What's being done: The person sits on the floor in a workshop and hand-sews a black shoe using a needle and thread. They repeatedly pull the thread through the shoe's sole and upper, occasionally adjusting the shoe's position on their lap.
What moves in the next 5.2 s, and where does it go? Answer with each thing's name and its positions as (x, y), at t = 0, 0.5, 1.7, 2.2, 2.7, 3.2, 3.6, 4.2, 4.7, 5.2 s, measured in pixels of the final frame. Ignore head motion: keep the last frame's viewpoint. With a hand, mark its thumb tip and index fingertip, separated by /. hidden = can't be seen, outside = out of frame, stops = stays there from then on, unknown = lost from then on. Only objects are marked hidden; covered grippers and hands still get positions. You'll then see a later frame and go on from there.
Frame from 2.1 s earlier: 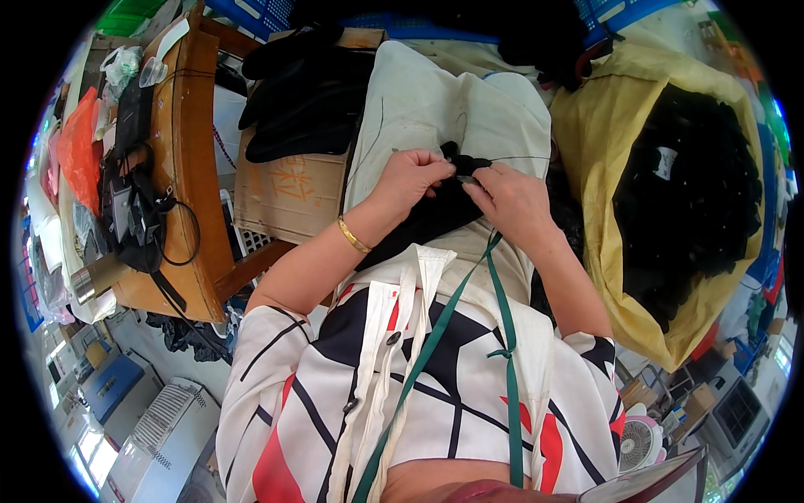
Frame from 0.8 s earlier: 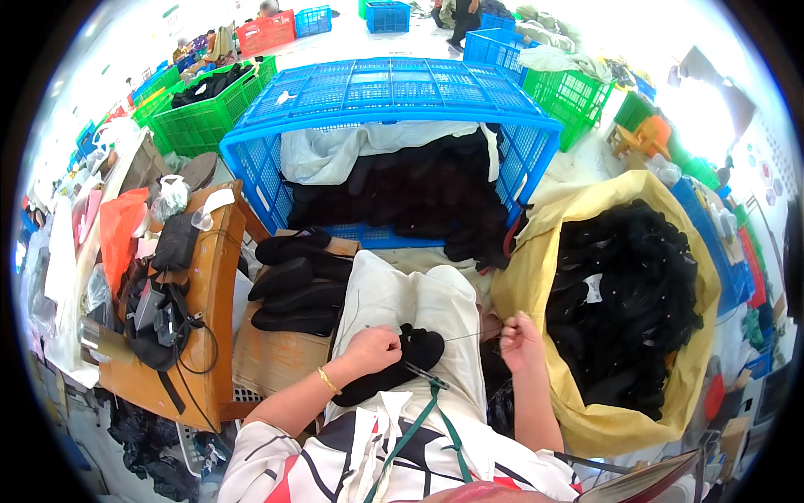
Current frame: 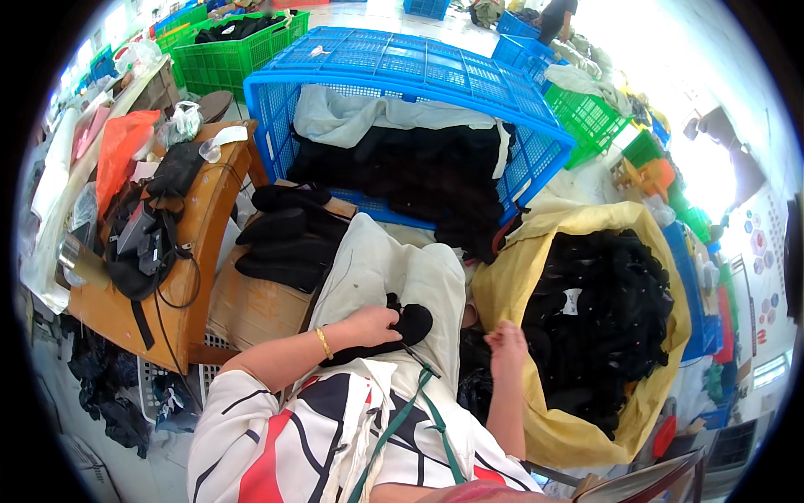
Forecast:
black cloth shoe: (379, 334) (381, 292) (410, 305) hidden hidden hidden hidden hidden hidden hidden
small black fabric bow: hidden hidden hidden hidden (395, 297) (395, 318) (400, 321) (394, 327) (391, 309) (393, 306)
needle with black thread: (494, 334) hidden hidden hidden hidden (406, 321) (413, 321) hidden hidden hidden
left hand: (400, 337)/(389, 330) (377, 301)/(383, 302) (417, 304)/(417, 309) (391, 297)/(393, 294) (393, 285)/(388, 285) (389, 309)/(391, 307) (392, 327)/(396, 322) (390, 333)/(394, 330) (385, 314)/(390, 310) (390, 314)/(394, 310)
right hand: (508, 326)/(502, 324) (428, 288)/(425, 296) (450, 326)/(441, 324) (506, 332)/(499, 328) (411, 322)/(425, 303) (406, 330)/(415, 331) (409, 326)/(412, 334) (404, 329)/(408, 328) (509, 305)/(516, 294) (473, 325)/(468, 322)

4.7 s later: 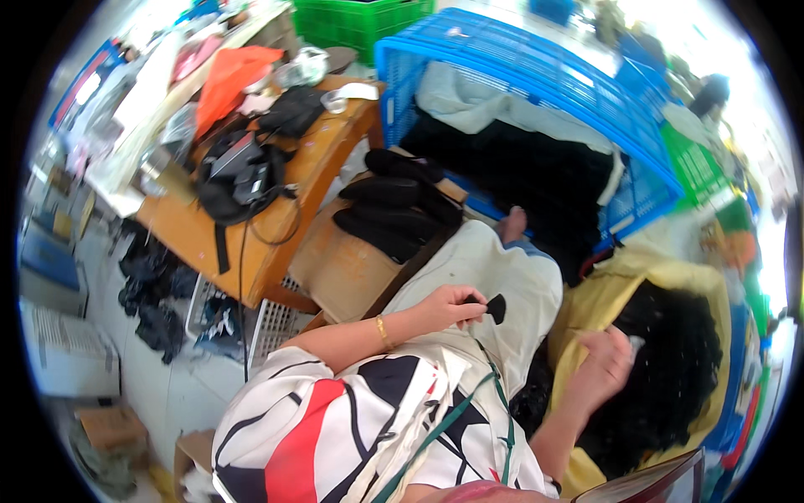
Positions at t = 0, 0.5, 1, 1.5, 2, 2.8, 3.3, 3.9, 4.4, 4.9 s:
small black fabric bow: (487, 307) (490, 305) (492, 310) (482, 294) (478, 281) (488, 308) (486, 308) (483, 315) (482, 311) (485, 303)
needle with black thread: hidden hidden hidden hidden hidden (494, 307) (491, 309) (485, 316) (490, 311) (540, 311)
left hand: (481, 309)/(485, 308) (485, 311)/(488, 309) (489, 314)/(489, 315) (480, 299)/(481, 300) (475, 288)/(477, 283) (477, 303)/(491, 297) (480, 307)/(491, 299) (479, 316)/(487, 308) (478, 320)/(480, 315) (479, 307)/(482, 301)
right hand: (599, 341)/(608, 332) (567, 350)/(565, 346) (588, 358)/(590, 350) (614, 374)/(620, 363) (650, 393)/(659, 381) (505, 316)/(501, 310) (502, 316)/(497, 311) (490, 321)/(486, 318) (496, 313)/(496, 306) (553, 304)/(549, 310)

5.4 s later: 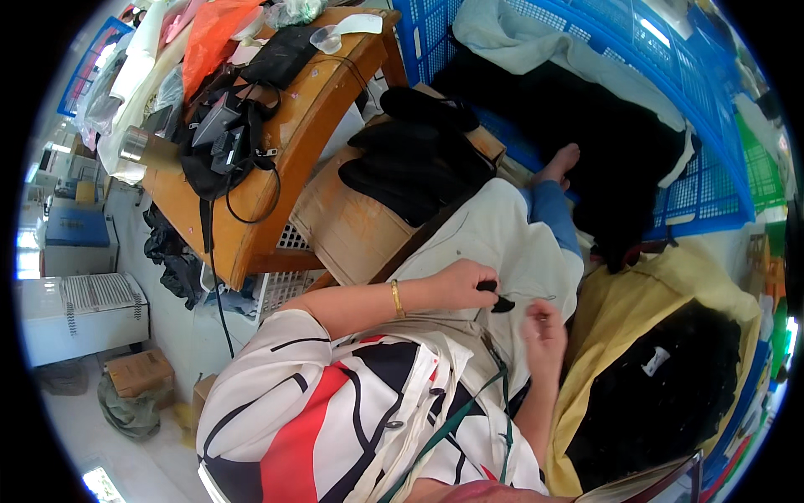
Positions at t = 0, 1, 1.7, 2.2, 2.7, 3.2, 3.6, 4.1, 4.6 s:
black cloth shoe: (396, 138) (459, 129) (453, 294) (469, 283) stops
small black fabric bow: (496, 297) (536, 292) (539, 306) hidden hidden hidden hidden hidden hidden
needle with black thread: (544, 298) (545, 300) (539, 318) (515, 300) (556, 378) (516, 293) (506, 304) stops
left hand: (492, 301)/(490, 297) (428, 99)/(429, 88) (467, 314)/(470, 303) (507, 304)/(506, 302) (509, 289)/(513, 292) (502, 294)/(505, 294) (505, 293)/(506, 296) (504, 298)/(506, 295) (502, 293)/(499, 296)
right hand: (530, 320)/(537, 306) (544, 305)/(542, 303) (541, 322)/(536, 317) (503, 309)/(506, 305) (558, 381)/(554, 380) (513, 308)/(509, 304) (503, 317)/(500, 313) stops

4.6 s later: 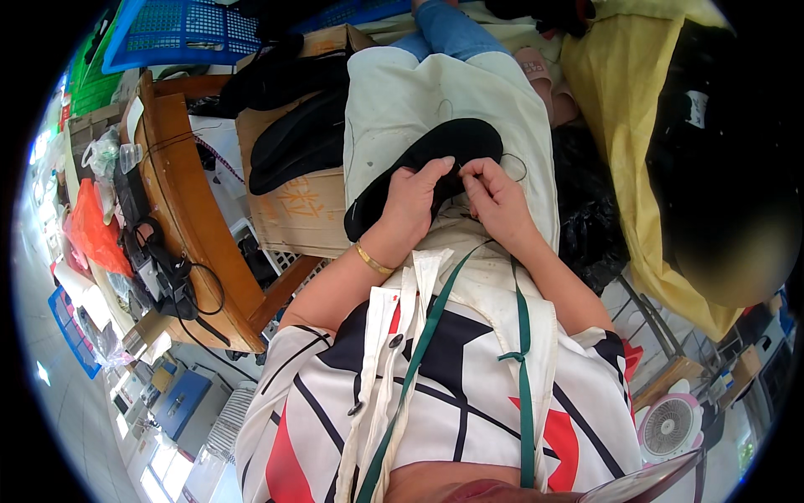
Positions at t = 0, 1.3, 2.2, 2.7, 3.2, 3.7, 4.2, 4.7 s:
black cloth shoe: (423, 174) (444, 150) (445, 146) (442, 144) (442, 144) (442, 143) (445, 144) (433, 146)
small black fabric bow: hidden (456, 166) (426, 178) (438, 186) (440, 187) (468, 183) (470, 185) (441, 183)
needle with black thread: (461, 172) (487, 157) (550, 149) (445, 178) (447, 179) (476, 187) hidden hidden
left hand: (448, 162)/(450, 165) (452, 175)/(453, 159) (432, 176)/(434, 173) (428, 172)/(438, 170) (428, 173)/(436, 167) (454, 190)/(456, 185) (459, 195)/(460, 195) (434, 190)/(434, 185)
right hand: (466, 181)/(463, 177) (500, 143)/(491, 148) (558, 148)/(551, 140) (463, 191)/(457, 183) (464, 190)/(457, 185) (469, 195)/(467, 195) (484, 192)/(469, 171) (451, 172)/(446, 168)

